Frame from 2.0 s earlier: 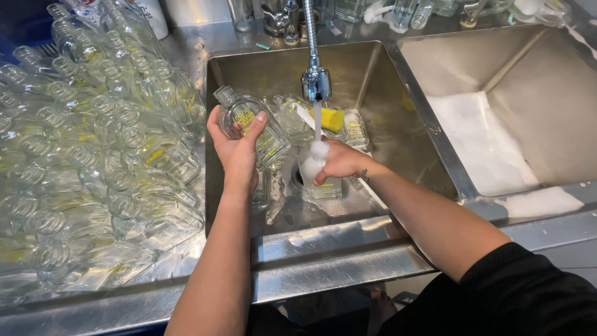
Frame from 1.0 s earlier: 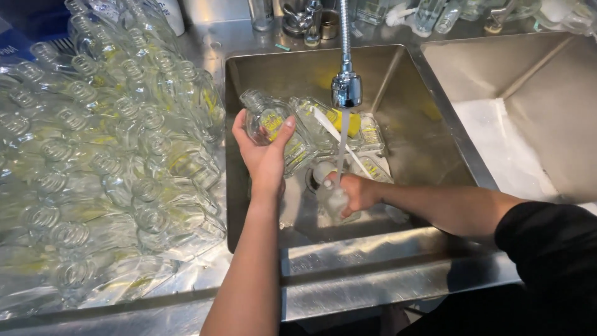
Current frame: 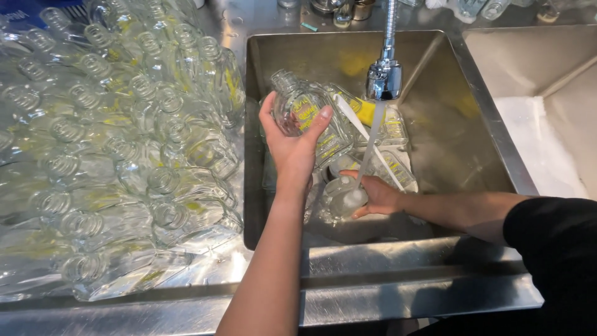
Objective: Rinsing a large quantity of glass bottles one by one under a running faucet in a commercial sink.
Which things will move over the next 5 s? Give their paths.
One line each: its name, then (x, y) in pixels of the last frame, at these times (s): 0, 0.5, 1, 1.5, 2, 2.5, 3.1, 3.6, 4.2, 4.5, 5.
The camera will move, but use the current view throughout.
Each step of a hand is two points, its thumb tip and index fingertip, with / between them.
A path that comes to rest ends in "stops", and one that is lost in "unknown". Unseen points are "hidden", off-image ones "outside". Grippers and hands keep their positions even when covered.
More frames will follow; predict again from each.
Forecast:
clear glass bottle with yellow print: (312, 118) (313, 118) (310, 116) (312, 117) (305, 113) (307, 115) (308, 115) (365, 165) (365, 164) (368, 159) (370, 162)
pair of clear glass bottles with yellow print: (341, 199) (344, 193) (355, 184) (378, 172) (374, 161) (364, 153) (371, 153) (479, 109) (465, 127) (461, 116) (448, 122)
left hand: (334, 110)/(273, 94) (331, 110)/(274, 94) (329, 105)/(268, 85) (333, 108)/(270, 85) (329, 106)/(266, 84) (333, 108)/(267, 84) (333, 113)/(274, 89) (387, 182)/(356, 127) (387, 183)/(359, 127) (390, 181)/(361, 123) (392, 182)/(363, 125)
right hand: (353, 218)/(340, 172) (350, 213)/(345, 176) (353, 204)/(354, 162) (384, 198)/(391, 145) (378, 183)/(383, 140) (368, 168)/(373, 127) (360, 148)/(367, 120) (500, 87)/(481, 83) (450, 131)/(456, 94) (487, 91)/(458, 98) (485, 93)/(446, 100)

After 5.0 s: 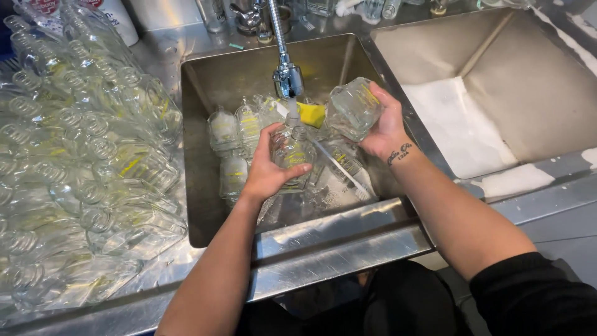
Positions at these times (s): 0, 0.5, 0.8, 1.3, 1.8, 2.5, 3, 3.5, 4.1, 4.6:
pair of clear glass bottles with yellow print: (353, 110) (357, 106) (354, 109) (356, 103) (360, 112) (365, 102) (370, 96) (363, 97) (369, 90) (365, 93)
right hand: (370, 82)/(350, 93) (380, 79)/(351, 88) (373, 80)/(347, 88) (380, 76)/(350, 87) (374, 83)/(352, 97) (387, 83)/(362, 99) (395, 79)/(362, 95) (393, 81)/(360, 92) (404, 76)/(373, 100) (398, 77)/(368, 94)

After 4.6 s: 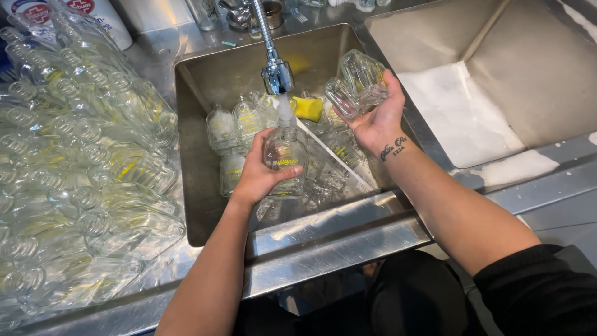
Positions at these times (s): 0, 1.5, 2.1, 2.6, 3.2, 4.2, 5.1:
pair of clear glass bottles with yellow print: (356, 86) (349, 92) (343, 100) (344, 99) (342, 100) (346, 97) (356, 92)
left hand: (304, 169)/(278, 130) (302, 153)/(268, 124) (301, 153)/(268, 125) (302, 153)/(269, 124) (302, 150)/(267, 123) (301, 150)/(267, 123) (306, 153)/(272, 124)
right hand: (388, 67)/(360, 86) (372, 67)/(351, 84) (352, 69)/(350, 80) (356, 75)/(351, 86) (354, 77)/(349, 86) (358, 74)/(354, 80) (366, 72)/(358, 77)

